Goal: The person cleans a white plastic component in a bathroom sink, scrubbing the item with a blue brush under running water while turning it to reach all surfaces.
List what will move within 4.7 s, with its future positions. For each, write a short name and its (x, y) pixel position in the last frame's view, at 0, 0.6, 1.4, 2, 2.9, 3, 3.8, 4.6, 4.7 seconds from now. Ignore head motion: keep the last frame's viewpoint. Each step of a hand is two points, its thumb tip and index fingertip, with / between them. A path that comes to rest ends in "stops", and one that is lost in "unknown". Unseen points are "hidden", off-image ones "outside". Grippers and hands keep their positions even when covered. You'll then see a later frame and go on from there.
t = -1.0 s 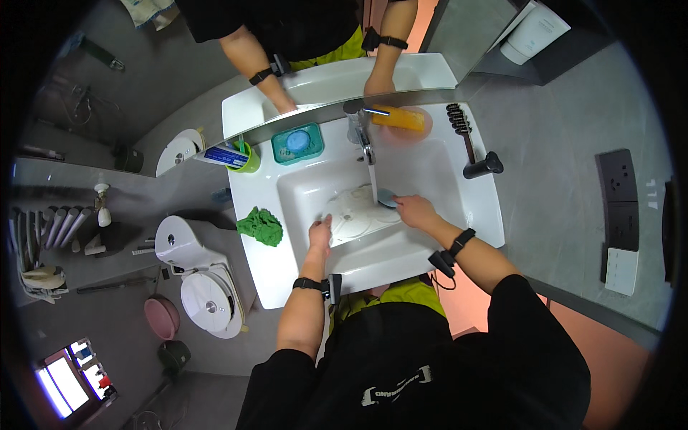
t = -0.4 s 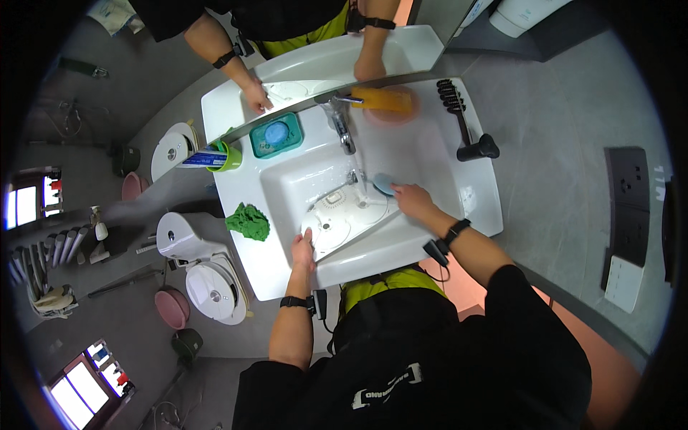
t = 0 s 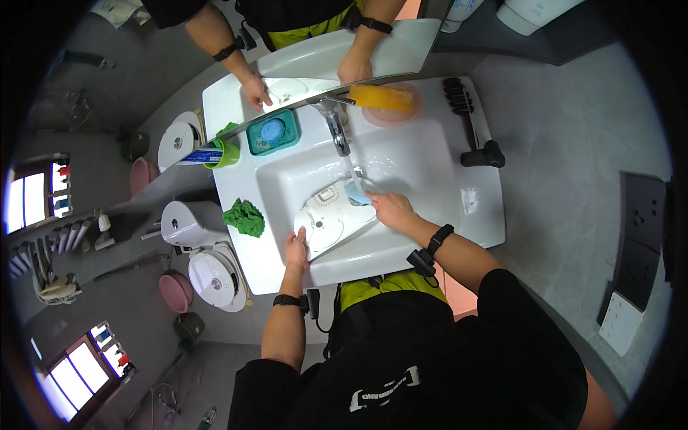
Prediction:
white plastic tray component: (334, 216) (342, 216) (376, 213) (361, 205) (374, 210) (377, 210) (379, 209) (311, 209) (310, 209)
light blue scrub brush: (367, 198) (372, 185) (369, 210) (392, 191) (364, 193) (366, 191) (381, 189) (428, 199) (427, 210)
left hand: (290, 237)/(291, 240) (294, 236)/(295, 239) (325, 225)/(325, 230) (319, 221)/(321, 225) (333, 219)/(333, 221) (332, 221)/(332, 222) (332, 221)/(333, 223) (263, 234)/(261, 235) (260, 235)/(259, 236)
right hand: (363, 214)/(355, 205) (364, 198)/(359, 189) (369, 224)/(363, 213) (383, 210)/(376, 199) (365, 204)/(359, 194) (366, 203)/(360, 194) (383, 203)/(376, 190) (415, 222)/(417, 200) (414, 225)/(414, 207)

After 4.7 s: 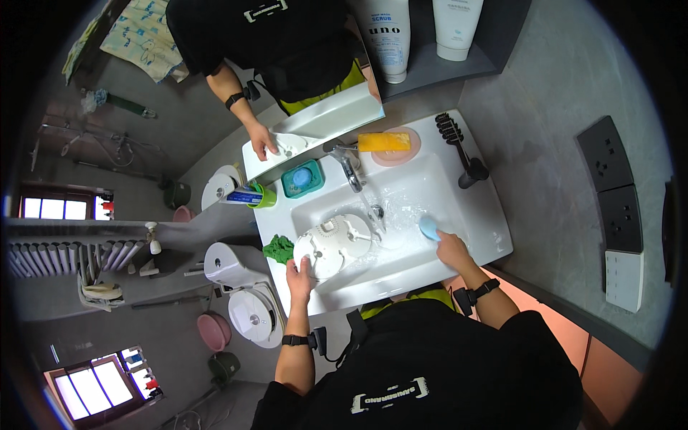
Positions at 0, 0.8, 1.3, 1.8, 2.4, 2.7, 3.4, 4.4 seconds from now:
white plastic tray component: (334, 244) (337, 243) (348, 247) (376, 239) (418, 202) (388, 204) (354, 231) (389, 209)
light blue scrub brush: (434, 232) (450, 221) (496, 220) stops
left hand: (292, 267)/(292, 269) (293, 267)/(293, 271) (300, 268)/(301, 271) (324, 254)/(333, 258) (368, 223)/(369, 228) (340, 231)/(336, 232) (306, 262)/(305, 261) (339, 237)/(337, 236)
right hand: (429, 250)/(427, 234) (445, 242)/(440, 234) (485, 242)/(491, 232) (409, 235)/(402, 244) (435, 218)/(433, 218) (416, 216)/(413, 219) (390, 233)/(388, 237) (421, 218)/(419, 223)

